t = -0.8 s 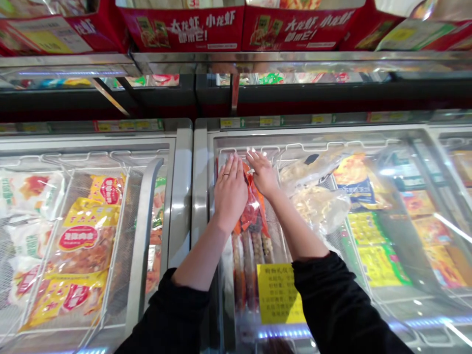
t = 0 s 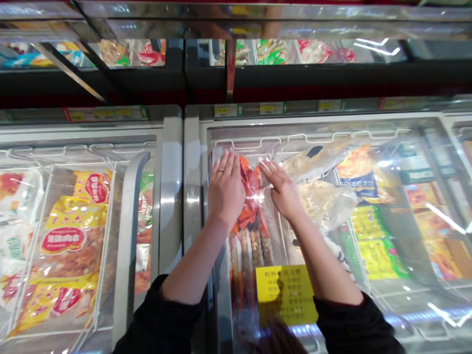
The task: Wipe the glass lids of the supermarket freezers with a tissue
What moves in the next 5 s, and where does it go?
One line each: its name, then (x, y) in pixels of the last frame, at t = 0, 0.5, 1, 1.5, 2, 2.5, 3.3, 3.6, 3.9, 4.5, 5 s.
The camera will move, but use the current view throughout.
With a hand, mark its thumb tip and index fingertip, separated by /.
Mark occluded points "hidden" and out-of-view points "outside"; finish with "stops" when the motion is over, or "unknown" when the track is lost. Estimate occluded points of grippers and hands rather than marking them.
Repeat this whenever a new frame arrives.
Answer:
white tissue: (266, 165) (270, 190) (263, 206) (265, 220) (264, 235) (251, 265) (270, 236) (263, 286) (264, 260) (267, 297) (278, 325)
left hand: (234, 177)/(240, 153) (234, 179)/(241, 151) (232, 183)/(245, 156) (234, 220)/(242, 193) (234, 220)/(242, 194) (234, 218)/(242, 193) (246, 266)/(251, 238) (245, 266)/(250, 237) (243, 265)/(251, 238) (260, 329)/(265, 296) (266, 338)/(268, 310)
right hand: (274, 189)/(254, 165) (281, 213)/(258, 188) (277, 231)/(253, 207) (279, 250)/(255, 223) (280, 265)/(254, 240) (274, 290)/(244, 270) (287, 270)/(263, 246) (289, 305)/(257, 291) (284, 292)/(257, 271) (288, 321)/(261, 305) (304, 349)/(274, 337)

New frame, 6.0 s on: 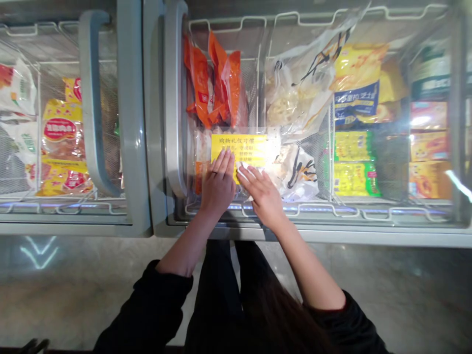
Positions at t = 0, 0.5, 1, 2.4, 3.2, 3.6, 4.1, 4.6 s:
white tissue: (244, 171) (242, 183) (246, 211) (251, 165) (257, 155) (241, 144) (253, 128) (251, 129)
left hand: (228, 177)/(236, 153) (226, 170)/(235, 146) (226, 174)/(238, 146) (236, 174)/(245, 152) (229, 172)/(239, 146) (223, 136)/(229, 106) (222, 136)/(230, 109) (223, 134)/(230, 111)
right hand: (261, 196)/(237, 172) (260, 205)/(235, 184) (262, 230)/(235, 212) (264, 194)/(245, 168) (271, 182)/(247, 155) (257, 170)/(233, 144) (265, 161)/(241, 133) (266, 156)/(242, 129)

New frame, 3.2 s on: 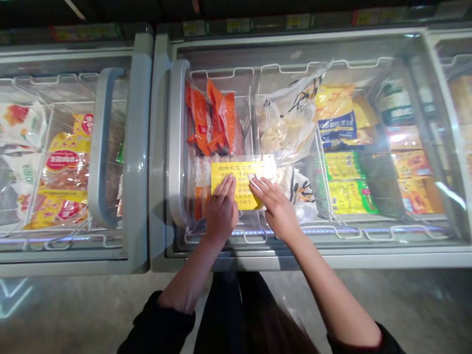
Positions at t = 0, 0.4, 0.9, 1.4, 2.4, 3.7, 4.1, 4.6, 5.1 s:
white tissue: (255, 180) (239, 170) (249, 155) (247, 156) (250, 137) (242, 106) (245, 96) (246, 84) (245, 76)
left hand: (229, 198)/(238, 174) (221, 163)/(227, 137) (221, 163)/(227, 140) (222, 161)/(227, 141) (223, 137)/(233, 110) (225, 128)/(232, 102) (219, 125)/(225, 94) (224, 113)/(229, 90) (225, 114)/(229, 91)
right hand: (270, 205)/(245, 181) (256, 194)/(231, 170) (263, 186)/(239, 160) (264, 180)/(239, 156) (264, 161)/(239, 137) (253, 132)/(233, 112) (255, 125)/(236, 100) (256, 111)/(239, 91) (253, 103)/(237, 79)

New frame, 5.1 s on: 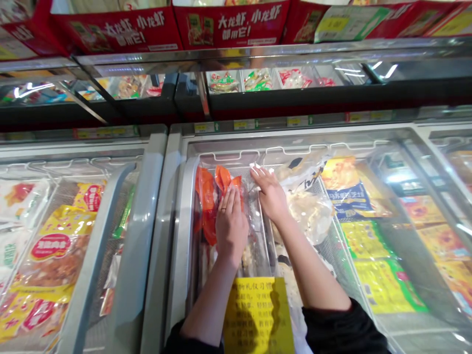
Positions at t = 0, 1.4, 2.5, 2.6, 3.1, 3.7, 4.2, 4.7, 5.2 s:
white tissue: (255, 169) (256, 169) (268, 164) (262, 156) (276, 178) (274, 199) (277, 178) (273, 171) (270, 158)
left hand: (236, 209)/(240, 187) (238, 209)/(238, 186) (236, 209)/(239, 186) (236, 208)/(239, 186) (235, 209)/(241, 185) (261, 206)/(263, 185) (279, 192)/(283, 173) (267, 190)/(279, 172) (264, 179)/(276, 160)
right hand: (264, 195)/(247, 172) (268, 190)/(246, 169) (279, 184)/(257, 165) (274, 178)/(253, 159) (290, 202)/(266, 181) (297, 214)/(296, 187) (300, 205)/(295, 186) stops

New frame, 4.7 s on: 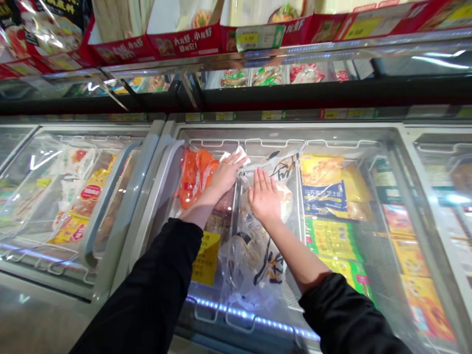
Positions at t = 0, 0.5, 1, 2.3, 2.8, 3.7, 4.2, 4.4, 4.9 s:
white tissue: (236, 157) (236, 147) (233, 138) (212, 138) (235, 134) (245, 136) (238, 140) (238, 164) (246, 181)
left hand: (227, 173)/(243, 159) (228, 164)/(243, 150) (229, 153)/(243, 140) (209, 148)/(217, 136) (234, 145)/(245, 134) (237, 150)/(254, 138) (233, 156)/(249, 143) (234, 173)/(247, 160) (240, 191)/(256, 177)
right hand: (250, 187)/(254, 172) (250, 187)/(254, 171) (250, 187)/(253, 171) (250, 155)/(255, 142) (262, 152)/(269, 141) (262, 153)/(268, 142) (262, 154)/(268, 141) (261, 158)/(266, 145) (263, 175)/(266, 157)

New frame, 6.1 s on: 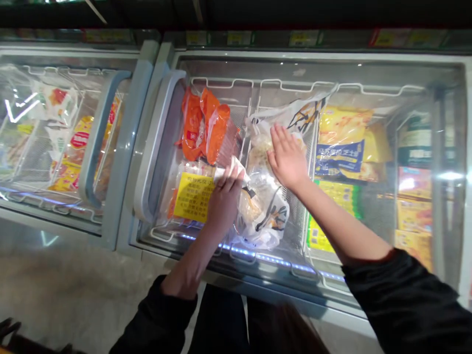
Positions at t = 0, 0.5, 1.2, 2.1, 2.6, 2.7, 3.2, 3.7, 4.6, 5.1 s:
white tissue: (232, 172) (240, 179) (250, 134) (261, 117) (253, 124) (245, 124) (238, 148) (232, 176) (231, 184) (234, 194)
left hand: (235, 189)/(249, 170) (237, 192)/(254, 172) (247, 152)/(263, 138) (253, 131)/(272, 117) (244, 145)/(268, 127) (238, 145)/(260, 124) (236, 171)/(254, 150) (216, 174)/(222, 150) (214, 183)/(222, 162) (217, 184)/(224, 165)
right hand: (269, 149)/(271, 126) (265, 171)/(264, 150) (274, 172)/(274, 144) (280, 138)/(283, 118) (280, 146)/(282, 123) (277, 162)/(277, 137) (271, 181)/(272, 158) (225, 193)/(227, 172) (225, 203)/(222, 184) (230, 212)/(225, 192)

